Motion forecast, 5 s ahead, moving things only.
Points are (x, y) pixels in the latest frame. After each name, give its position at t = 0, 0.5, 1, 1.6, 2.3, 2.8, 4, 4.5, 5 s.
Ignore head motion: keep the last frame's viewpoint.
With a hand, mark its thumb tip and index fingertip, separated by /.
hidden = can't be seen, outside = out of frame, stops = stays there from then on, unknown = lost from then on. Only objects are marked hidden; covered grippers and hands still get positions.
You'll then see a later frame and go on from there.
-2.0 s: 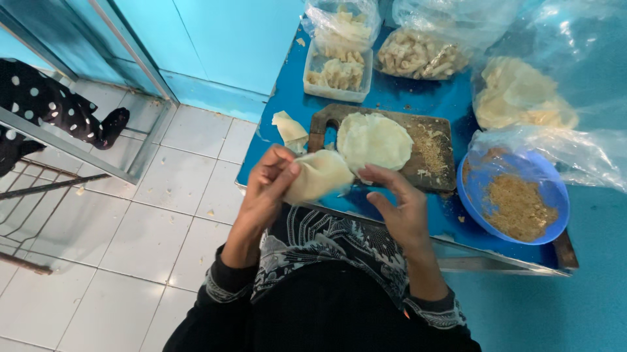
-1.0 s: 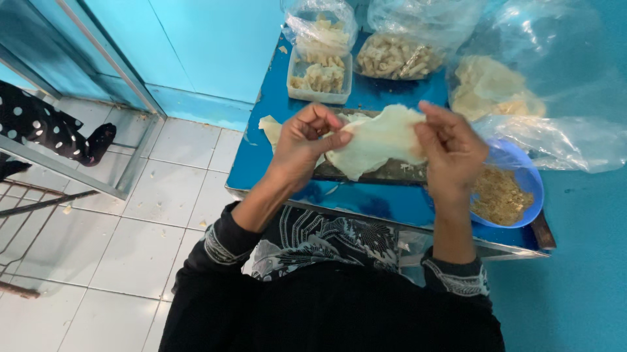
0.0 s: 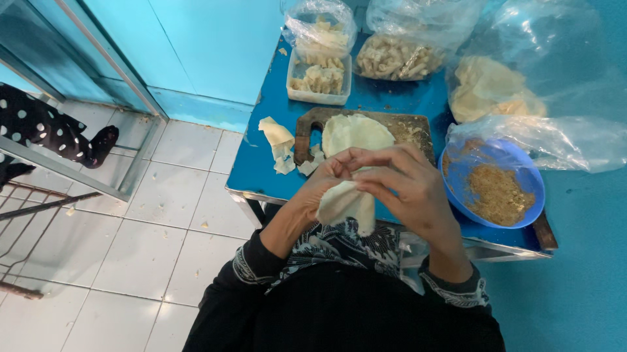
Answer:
thin pale pastry wrapper: (348, 205) (356, 190) (356, 206) (367, 141) (359, 148) (359, 153) hidden hidden hidden
torn pastry wrapper piece: (276, 134) (276, 134) (276, 134) (276, 134) (276, 134) (278, 141) (355, 157) (354, 137) (366, 137)
left hand: (362, 181)/(371, 158) (366, 191)/(366, 186) (348, 196)/(351, 193) (360, 114)/(360, 110) (342, 187)/(348, 172) (273, 137)/(268, 134) (344, 162)/(347, 164) (344, 127)/(355, 122) (363, 144)/(361, 134)
right hand: (363, 188)/(361, 176) (370, 181)/(373, 175) (377, 180)/(375, 180) (404, 116)/(402, 111) (373, 187)/(372, 171) (383, 192)/(385, 176) (381, 160)/(375, 157) (372, 151)/(366, 142) (376, 139)/(375, 129)

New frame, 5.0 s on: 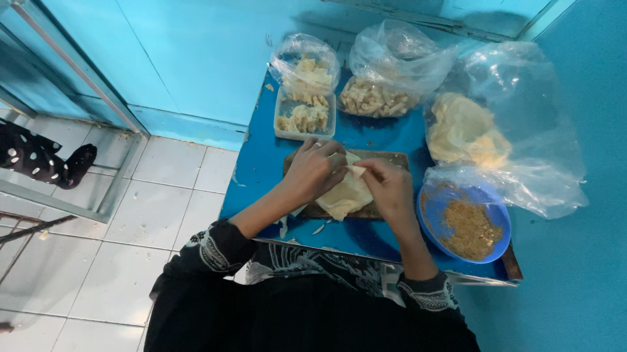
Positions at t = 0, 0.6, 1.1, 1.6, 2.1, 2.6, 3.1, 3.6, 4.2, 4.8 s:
small pastry scraps: (277, 211) (277, 211) (277, 211) (277, 211) (277, 211) (278, 216) (280, 220) (287, 222) (284, 220) (319, 44)
left hand: (348, 174)/(345, 164) (340, 170)/(343, 164) (325, 185)/(334, 176) (314, 190)/(317, 184) (350, 199)/(347, 170) (346, 195)/(346, 168) (293, 238)/(284, 208) (288, 231)/(283, 208) (281, 227)/(283, 217) (316, 44)/(317, 39)
right hand: (360, 170)/(359, 161) (353, 181)/(356, 169) (362, 181)/(353, 174) (376, 194)/(357, 184) (356, 165)/(362, 162) (369, 160)/(367, 150) (338, 230)/(340, 206) (308, 210)/(309, 205) (325, 239)/(317, 228) (321, 243)/(316, 235)

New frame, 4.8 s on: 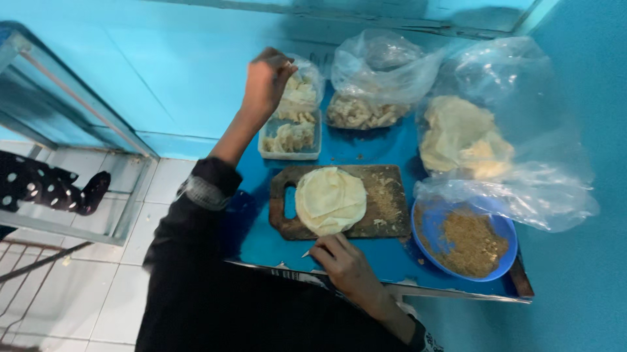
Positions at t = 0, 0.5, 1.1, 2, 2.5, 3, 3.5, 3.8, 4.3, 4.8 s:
dark-handled kitchen knife: (520, 277) (520, 277) (520, 277) (520, 277) (520, 277) (520, 277) (520, 277) (520, 277) (532, 275) (446, 309)
left hand: (298, 62)/(299, 57) (331, 150)/(326, 137) (331, 192)/(329, 168) (324, 235)/(324, 217) (323, 240)/(324, 229) (333, 239)/(328, 230) (327, 236)/(329, 223) (323, 228)/(331, 213) (329, 237)/(341, 201) (333, 243)/(329, 229)
right hand: (320, 261)/(314, 253) (318, 259)/(313, 254) (318, 258)/(315, 254) (354, 233)/(342, 220) (351, 231)/(349, 224) (346, 231)/(348, 226) (384, 256)/(377, 243) (534, 280)/(547, 268) (543, 309)/(554, 287) (464, 337)/(470, 316)

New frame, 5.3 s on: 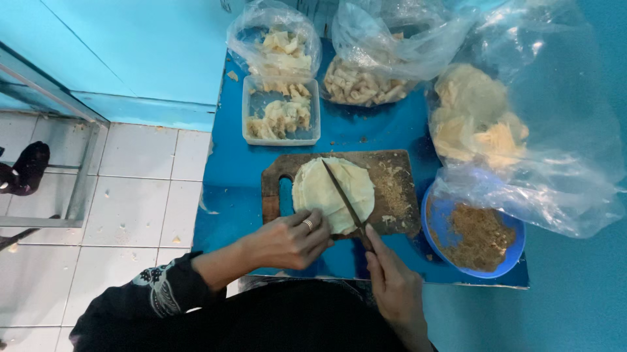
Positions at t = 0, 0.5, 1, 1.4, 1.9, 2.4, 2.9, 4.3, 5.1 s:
dark-handled kitchen knife: (359, 225) (358, 224) (353, 228) (358, 221) (357, 227) (361, 234) (363, 232) (348, 225) (343, 225)
left hand: (329, 243)/(320, 229) (327, 248)/(317, 235) (326, 251)/(322, 233) (326, 250)/(320, 234) (306, 219)/(309, 207) (293, 220)/(300, 209) (296, 217)/(304, 208) (301, 234)/(309, 210) (310, 244)/(322, 230)
right hand: (368, 255)/(371, 225) (368, 258)/(370, 228) (359, 265)/(362, 232) (366, 258)/(368, 223) (366, 261)/(367, 229) (369, 267)/(372, 237) (371, 265)/(375, 236) (350, 262)/(352, 227) (343, 260)/(345, 228)

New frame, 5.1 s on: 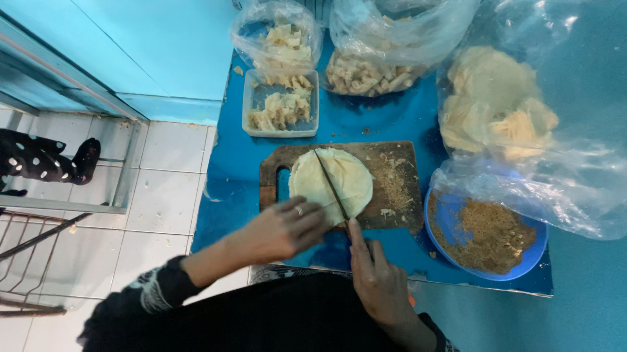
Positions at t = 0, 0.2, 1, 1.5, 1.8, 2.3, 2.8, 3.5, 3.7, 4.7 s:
dark-handled kitchen knife: (347, 218) (347, 216) (352, 215) (352, 215) (352, 214) (354, 214) (355, 211) (359, 216) (359, 218) (396, 257)
left hand: (317, 236)/(329, 223) (306, 198)/(328, 166) (306, 193)/(338, 165) (308, 193)/(337, 166) (309, 194)/(333, 173) (311, 194)/(335, 170) (309, 189)/(328, 173) (309, 185)/(325, 168) (308, 186)/(325, 171) (314, 172)/(339, 151)
right hand: (352, 254)/(353, 222) (351, 252)/(353, 220) (357, 248)/(360, 214) (356, 249)/(359, 216) (355, 250)/(358, 217) (358, 248)/(357, 215) (359, 243)/(359, 212) (368, 255)/(365, 224) (366, 260)/(364, 227) (411, 301)/(409, 266)

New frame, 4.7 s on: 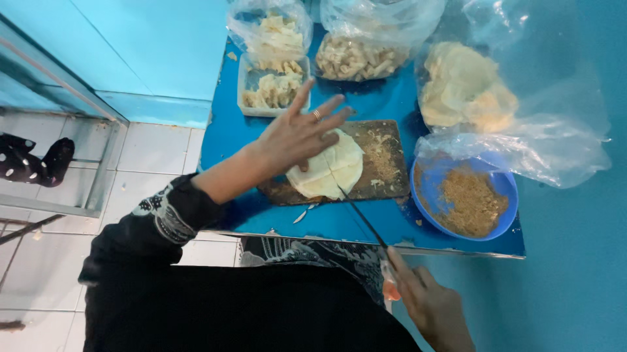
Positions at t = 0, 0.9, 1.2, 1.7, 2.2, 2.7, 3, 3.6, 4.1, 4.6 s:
stack of round pastry wrappers: (326, 167) (323, 156) (323, 156) (322, 155) (321, 151) (321, 159) (321, 158) (325, 160) (325, 160) (330, 157)
dark-handled kitchen knife: (382, 242) (400, 250) (413, 218) (558, 285) (513, 221) (510, 229) (504, 234) (508, 236) (508, 236) hidden
left hand: (302, 161)/(326, 141) (304, 188)/(302, 179) (304, 188)/(304, 179) (299, 186)/(297, 178) (290, 171)/(290, 162) (307, 204)/(302, 185) (300, 195)/(295, 182) (290, 189)/(288, 176) (311, 201)/(313, 170) (318, 200)/(317, 171)
right hand: (398, 283)/(394, 248) (420, 279)/(417, 250) (421, 255)/(429, 226) (546, 312)/(560, 307) (506, 229)/(520, 222) (499, 231)/(515, 220) (514, 234)/(528, 220) (535, 237)/(550, 228) (366, 155)/(369, 139) (339, 134)/(345, 112)

